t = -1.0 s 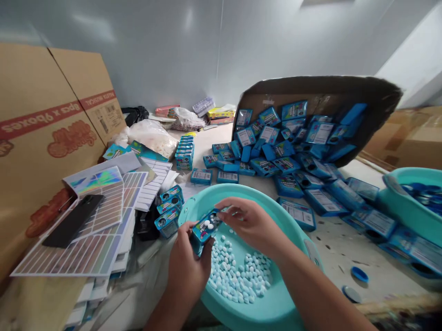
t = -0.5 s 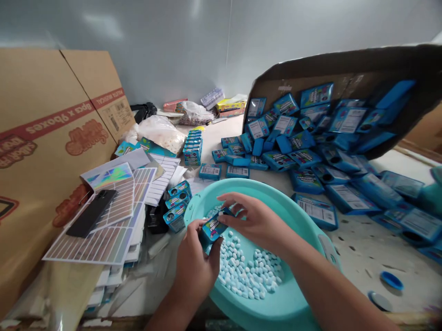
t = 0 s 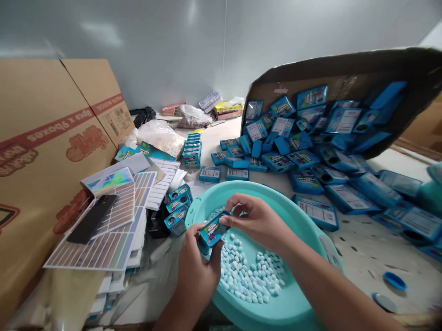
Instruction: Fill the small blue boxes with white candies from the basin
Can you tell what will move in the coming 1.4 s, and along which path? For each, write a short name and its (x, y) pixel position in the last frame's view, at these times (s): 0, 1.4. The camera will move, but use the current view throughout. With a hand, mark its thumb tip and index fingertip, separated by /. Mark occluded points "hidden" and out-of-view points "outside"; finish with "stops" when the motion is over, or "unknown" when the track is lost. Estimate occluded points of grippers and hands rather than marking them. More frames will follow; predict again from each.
small blue candy boxes: (213, 231) (166, 243)
teal basin of white candies: (261, 257) (254, 249)
left hand: (216, 238)/(201, 227) (172, 250)/(155, 237)
right hand: (215, 215)/(226, 215) (300, 261)/(302, 255)

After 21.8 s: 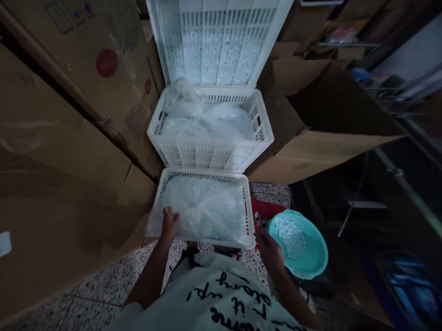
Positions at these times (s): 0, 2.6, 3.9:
left hand: (176, 212)/(173, 206) (187, 236)/(190, 229) (199, 207)/(196, 205)
right hand: (257, 235)/(256, 230) (193, 213)/(195, 208) (243, 221)/(238, 217)

